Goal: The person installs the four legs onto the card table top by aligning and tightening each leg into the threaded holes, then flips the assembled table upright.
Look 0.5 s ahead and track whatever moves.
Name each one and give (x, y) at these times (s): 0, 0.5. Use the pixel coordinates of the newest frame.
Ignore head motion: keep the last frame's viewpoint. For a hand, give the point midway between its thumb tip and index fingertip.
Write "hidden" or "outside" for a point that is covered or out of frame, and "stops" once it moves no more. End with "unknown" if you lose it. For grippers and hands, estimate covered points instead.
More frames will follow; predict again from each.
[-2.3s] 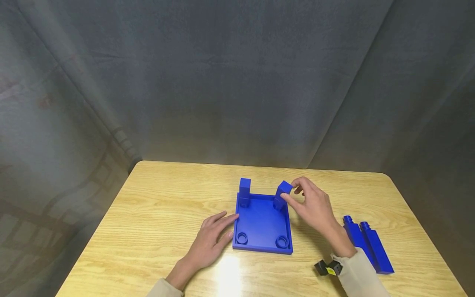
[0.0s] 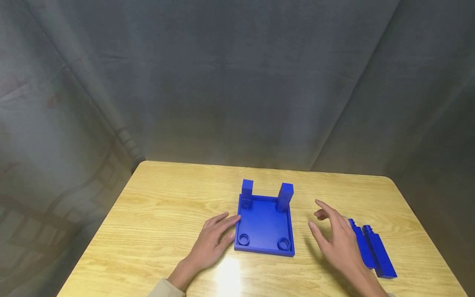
right hand: (318, 214) (350, 238)

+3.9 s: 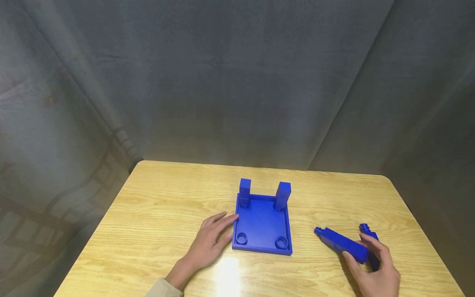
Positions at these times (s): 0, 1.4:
blue table leg: (342, 244) (316, 239)
right hand: (360, 248) (328, 234)

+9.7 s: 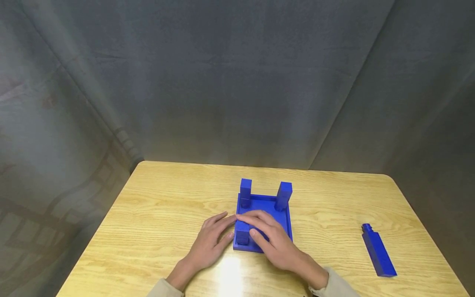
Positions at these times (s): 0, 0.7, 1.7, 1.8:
right hand: (246, 225) (246, 226) (255, 223) (264, 224)

